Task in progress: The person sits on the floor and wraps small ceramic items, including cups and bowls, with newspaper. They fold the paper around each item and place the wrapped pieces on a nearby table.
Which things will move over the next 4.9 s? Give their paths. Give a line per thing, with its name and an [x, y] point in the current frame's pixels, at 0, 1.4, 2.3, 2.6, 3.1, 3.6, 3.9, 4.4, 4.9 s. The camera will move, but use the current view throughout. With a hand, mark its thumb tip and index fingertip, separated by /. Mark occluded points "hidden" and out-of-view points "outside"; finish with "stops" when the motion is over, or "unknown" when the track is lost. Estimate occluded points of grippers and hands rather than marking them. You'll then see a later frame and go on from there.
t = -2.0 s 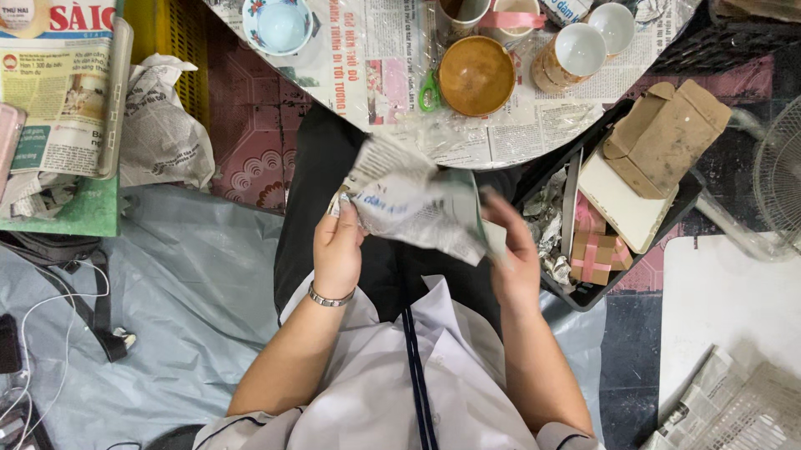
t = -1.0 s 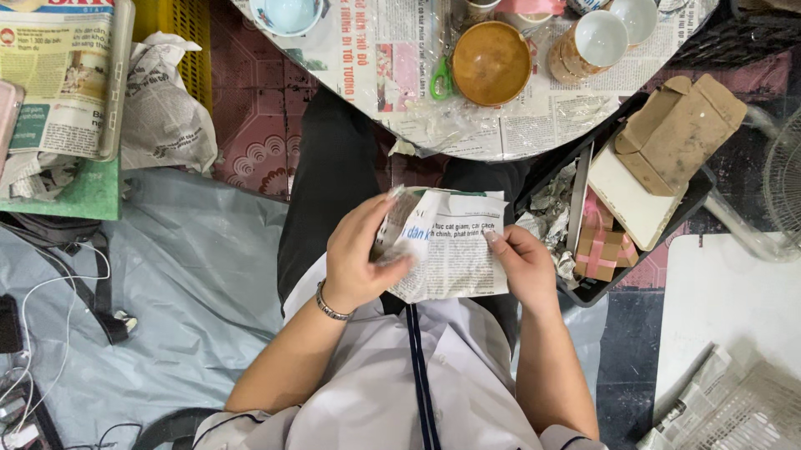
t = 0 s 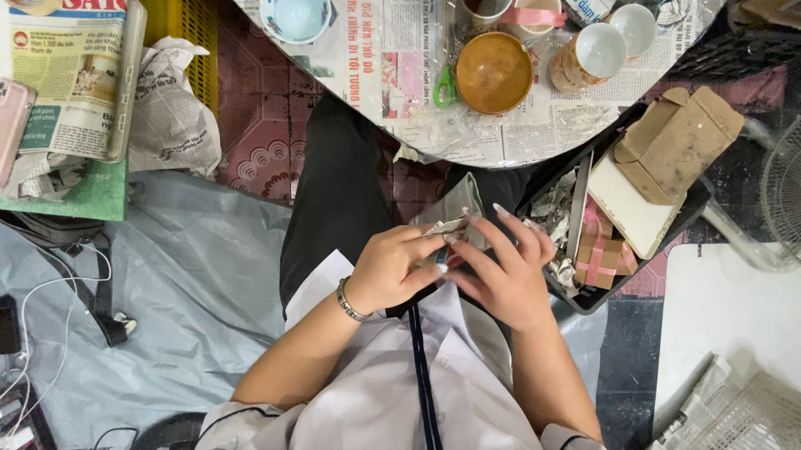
newspaper sheet with green and red print: [453, 219] [444, 224] [460, 242] [463, 239] [466, 250] [451, 236] [460, 227] [438, 247] [435, 210]
left hand: [444, 267]/[449, 238] [435, 311]/[452, 251] [377, 234]/[384, 220] [383, 212]/[409, 218] [397, 243]/[417, 214] [393, 239]/[408, 216] [417, 224]/[429, 158] [428, 226]/[445, 199] [427, 230]/[400, 185]
right hand: [448, 271]/[455, 243] [485, 223]/[476, 222] [541, 238]/[535, 243] [531, 238]/[528, 235] [544, 221]/[547, 228] [533, 214]/[531, 208] [530, 219]/[520, 209] [547, 217]/[558, 174] [428, 294]/[432, 262]

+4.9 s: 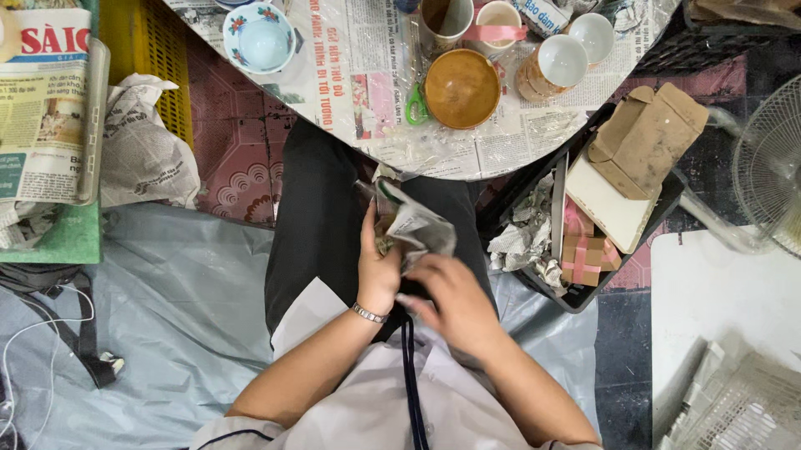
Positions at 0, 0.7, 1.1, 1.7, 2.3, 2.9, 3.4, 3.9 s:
newspaper sheet with green and red print: [411, 222] [415, 209] [423, 245] [417, 258] [408, 257] [409, 266] [405, 287] [420, 264]
left hand: [406, 242]/[376, 200] [419, 273]/[437, 227] [404, 268]/[400, 212] [375, 268]/[378, 203] [363, 264]/[321, 192] [361, 269]/[361, 218] [321, 214]/[373, 203] [394, 275]/[392, 231]
right hand: [409, 307]/[410, 276] [404, 322]/[399, 300] [448, 264]/[454, 244] [446, 258]/[453, 220] [476, 240]/[469, 221] [485, 249]/[477, 247] [496, 259]/[478, 259] [491, 255]/[464, 244]

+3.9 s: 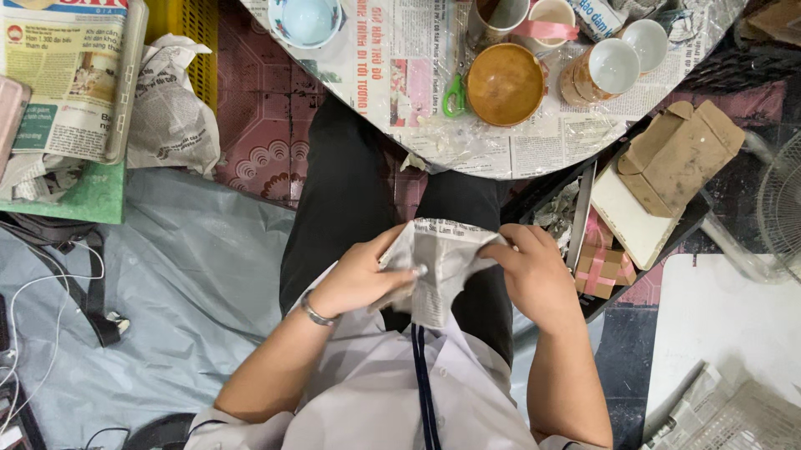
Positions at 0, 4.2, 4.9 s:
right hand: [511, 263]/[486, 250] [394, 222]/[388, 207] [474, 236]/[432, 229]

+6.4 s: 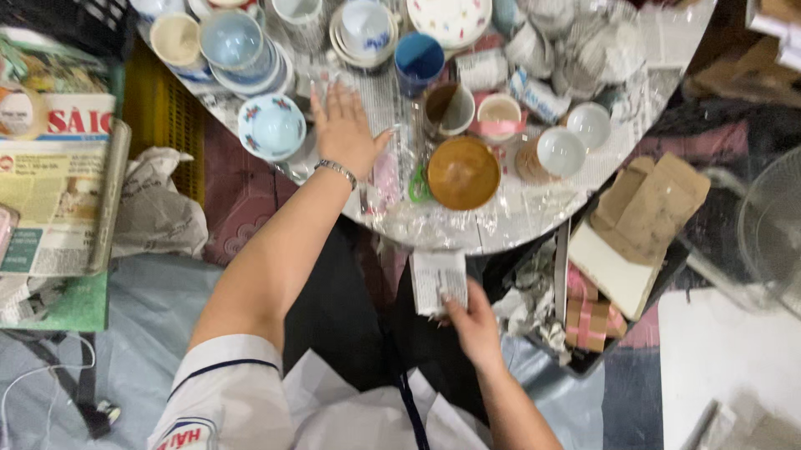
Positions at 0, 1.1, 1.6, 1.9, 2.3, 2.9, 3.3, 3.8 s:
newspaper sheet with blue lettering: [439, 283] [411, 350] [433, 335] [422, 323] [426, 328] [423, 340] [426, 382] [441, 343]
left hand: [391, 133]/[355, 92] [400, 352]/[405, 299] [383, 323]/[401, 309] [403, 326]/[410, 316] [375, 321]/[390, 306] [419, 342]/[433, 326] [423, 369]/[440, 344] [400, 351]/[411, 304]
right hand: [447, 298]/[450, 278] [413, 370]/[411, 330] [484, 333]/[473, 311] [446, 347]/[437, 335] [433, 374]/[432, 372] [432, 377]/[439, 348] [446, 351]/[450, 334] [464, 338]/[494, 294]

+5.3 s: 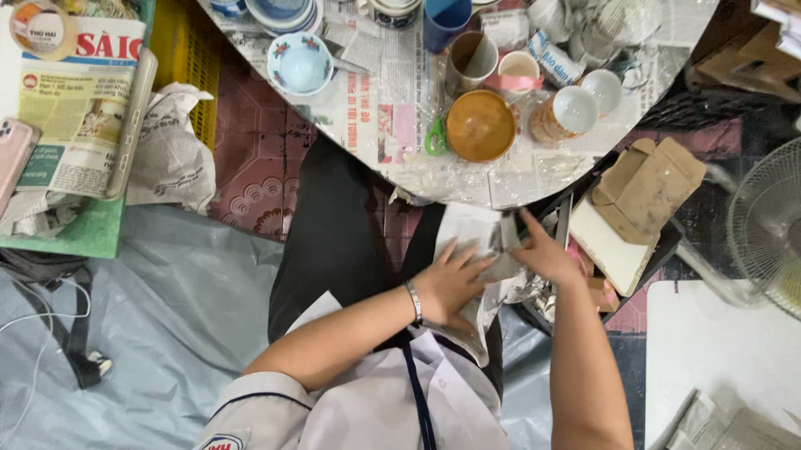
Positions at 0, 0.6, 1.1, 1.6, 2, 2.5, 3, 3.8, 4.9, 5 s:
newspaper sheet with blue lettering: [476, 269] [485, 280] [478, 283] [455, 275] [468, 275] [453, 265] [447, 273] [444, 269] [435, 268] [434, 270]
left hand: [468, 332]/[484, 284] [481, 344]/[501, 300] [461, 313]/[470, 268] [444, 279]/[449, 237] [458, 290]/[468, 258] [452, 325]/[454, 267] [421, 255]/[432, 233] [330, 114]/[292, 75] [365, 66]/[371, 26] [345, 17]/outside
right hand: [514, 254]/[524, 220] [477, 307]/[484, 268] [493, 301]/[509, 267] [484, 277]/[490, 248] [492, 272]/[496, 242] [457, 299]/[456, 272] [458, 290]/[467, 258] [458, 284]/[466, 253] [455, 283]/[463, 257] [454, 285]/[460, 258]

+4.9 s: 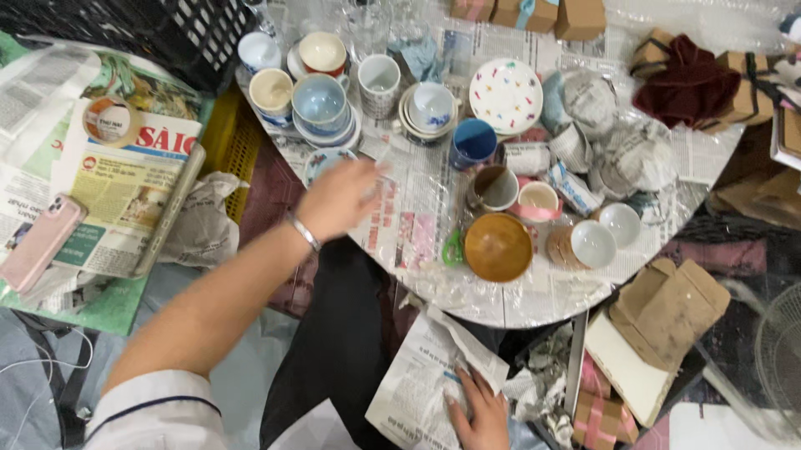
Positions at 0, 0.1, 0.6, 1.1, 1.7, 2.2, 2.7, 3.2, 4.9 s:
newspaper sheet with blue lettering: [432, 381] [431, 382] [435, 359] [434, 371] [432, 389] [437, 375] [435, 386] [429, 397] [439, 362]
small clear stemmed glass: [349, 35] [349, 35] [349, 35] [359, 25] [392, 97] [432, 400] [413, 346] [407, 214] [413, 212]
left hand: [378, 198]/[387, 166] [365, 160]/[373, 127] [365, 31]/[358, 21] [352, 29]/[350, 33] [384, 114]/[380, 112] [417, 404]/[410, 402] [395, 348]/[392, 344] [409, 220]/[407, 219] [359, 29]/[350, 33]

